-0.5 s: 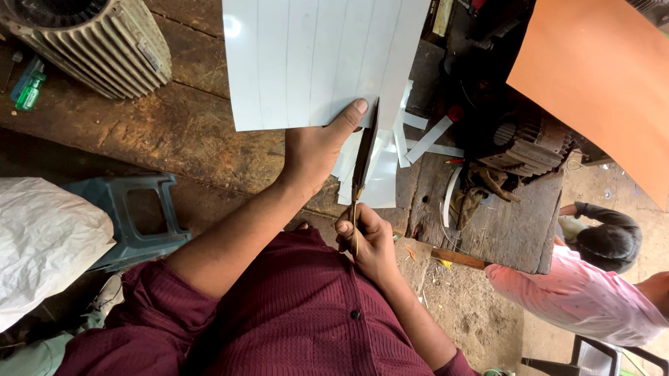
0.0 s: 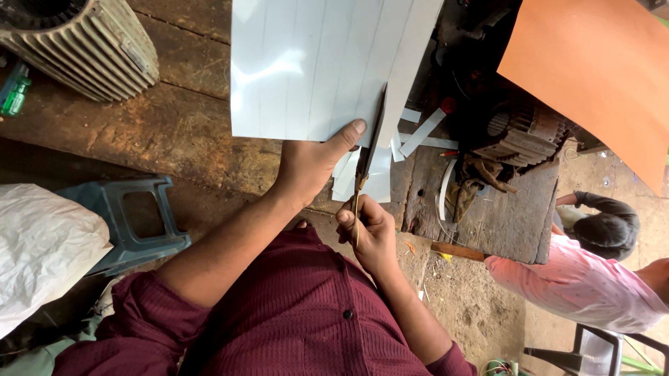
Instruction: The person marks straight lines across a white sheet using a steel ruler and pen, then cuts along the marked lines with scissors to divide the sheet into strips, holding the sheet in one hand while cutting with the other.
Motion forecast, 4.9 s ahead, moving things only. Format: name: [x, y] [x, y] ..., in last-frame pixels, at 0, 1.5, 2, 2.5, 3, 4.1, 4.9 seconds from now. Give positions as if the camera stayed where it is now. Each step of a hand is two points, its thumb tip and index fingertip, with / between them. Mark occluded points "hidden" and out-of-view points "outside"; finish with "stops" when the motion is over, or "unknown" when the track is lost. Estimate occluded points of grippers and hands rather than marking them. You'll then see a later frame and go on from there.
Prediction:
white lined sheet: [322, 61] [346, 107] [351, 99] [333, 53] [338, 58] [361, 91] [363, 101]
large brass-handled scissors: [364, 169] [394, 165] [401, 139] [359, 186] [360, 182] [386, 171] [401, 144]
left hand: [358, 128]/[352, 114] [356, 165]/[352, 156] [353, 151]/[351, 142] [349, 103]/[344, 93] [355, 103]/[352, 100] [370, 153]/[368, 144] [369, 159]/[362, 147]
right hand: [341, 213]/[344, 220] [366, 198]/[362, 206] [382, 162]/[376, 178] [353, 240]/[336, 224] [341, 229]/[340, 230] [359, 209]/[354, 214] [381, 169]/[374, 184]

